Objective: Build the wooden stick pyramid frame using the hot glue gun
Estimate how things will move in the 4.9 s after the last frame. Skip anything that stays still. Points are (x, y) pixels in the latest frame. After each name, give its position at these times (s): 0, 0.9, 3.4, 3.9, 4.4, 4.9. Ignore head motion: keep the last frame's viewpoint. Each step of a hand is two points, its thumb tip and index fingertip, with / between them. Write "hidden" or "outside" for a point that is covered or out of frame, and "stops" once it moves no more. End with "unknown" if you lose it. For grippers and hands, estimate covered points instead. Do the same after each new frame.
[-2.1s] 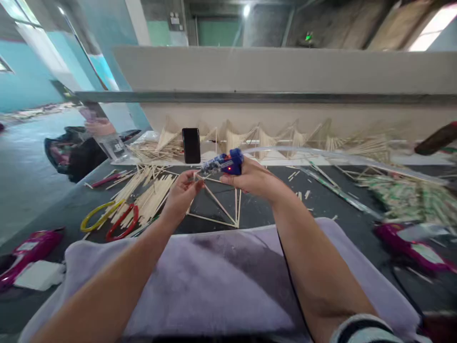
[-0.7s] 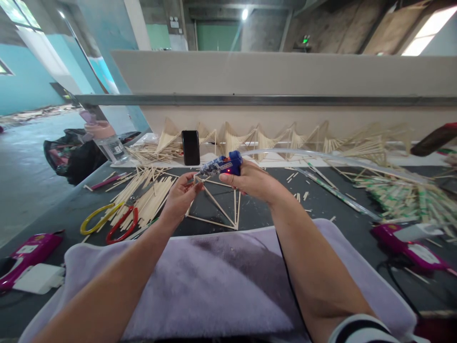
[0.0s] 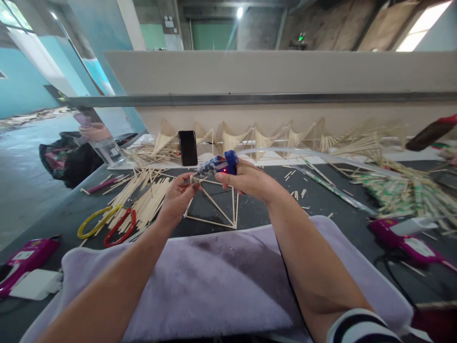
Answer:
blue hot glue gun: (223, 164) (218, 166) (200, 165) (203, 162) (215, 158) (227, 155)
left hand: (200, 184)/(197, 176) (199, 184)/(197, 176) (249, 151)/(250, 158) (232, 181)/(235, 180) (218, 177)/(239, 158) (191, 178)/(183, 159)

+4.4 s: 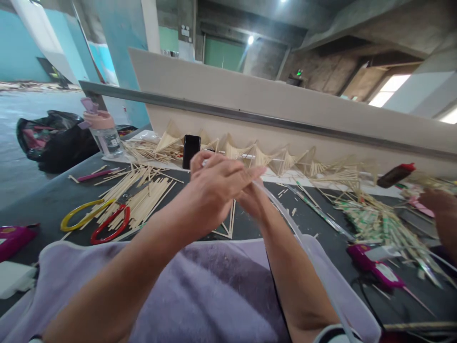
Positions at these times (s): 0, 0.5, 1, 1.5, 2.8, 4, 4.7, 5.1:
blue hot glue gun: (231, 168) (241, 166) (237, 169) (234, 170) stops
left hand: (239, 186)/(261, 172) (202, 183)/(195, 163) (209, 190)/(204, 178) (212, 189)/(207, 179) (210, 189)/(206, 180) (205, 203)/(198, 177) (201, 204)/(197, 182) (203, 205)/(198, 184)
right hand: (225, 182)/(224, 174) (233, 174)/(230, 176) (230, 177)/(227, 179) (229, 181)/(225, 179) (231, 183)/(227, 180) (229, 182)/(226, 181) stops

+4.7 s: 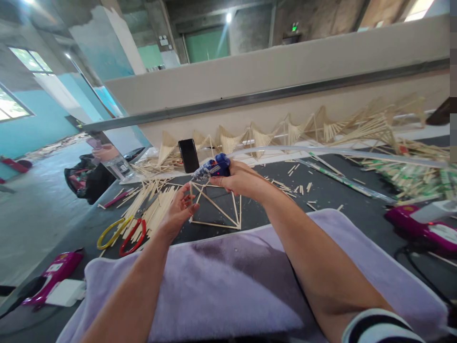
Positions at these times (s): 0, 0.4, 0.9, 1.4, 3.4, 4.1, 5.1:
left hand: (198, 205)/(191, 185) (200, 205)/(193, 186) (199, 203)/(193, 186) (197, 202)/(194, 185) (199, 187)/(199, 182) stops

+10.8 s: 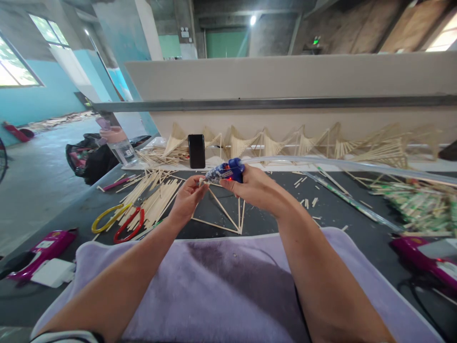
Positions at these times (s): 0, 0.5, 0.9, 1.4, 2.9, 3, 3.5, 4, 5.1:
blue hot glue gun: (229, 171) (228, 170) (231, 170) (227, 173) (227, 171) (227, 171) (232, 169) (243, 160) (246, 162)
right hand: (221, 181)/(226, 182) (218, 179)/(224, 180) (221, 180)/(227, 183) (219, 183)/(222, 182) (217, 181)/(223, 181) (218, 182)/(223, 182) (224, 178)/(228, 182) (228, 169)/(232, 174) (233, 172)/(237, 177)

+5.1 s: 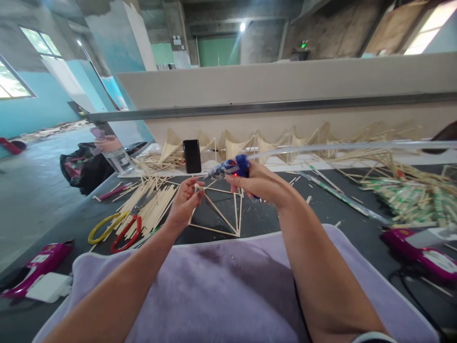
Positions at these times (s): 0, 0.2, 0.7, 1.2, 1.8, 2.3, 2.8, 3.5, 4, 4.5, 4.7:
blue hot glue gun: (236, 167) (250, 148) (247, 150) (248, 148) (227, 159) (242, 152) (258, 150) (261, 193) (266, 195) stops
left hand: (204, 191)/(199, 180) (204, 191)/(198, 179) (184, 188)/(185, 179) unknown
right hand: (225, 177)/(229, 181) (241, 155)/(241, 163) (232, 155)/(230, 163) (235, 155)/(230, 160) (220, 164)/(220, 175) (234, 159)/(243, 140) (256, 161)/(269, 129) (264, 196)/(262, 173) (205, 197)/(206, 198) (205, 201)/(206, 207) (205, 200)/(206, 206)

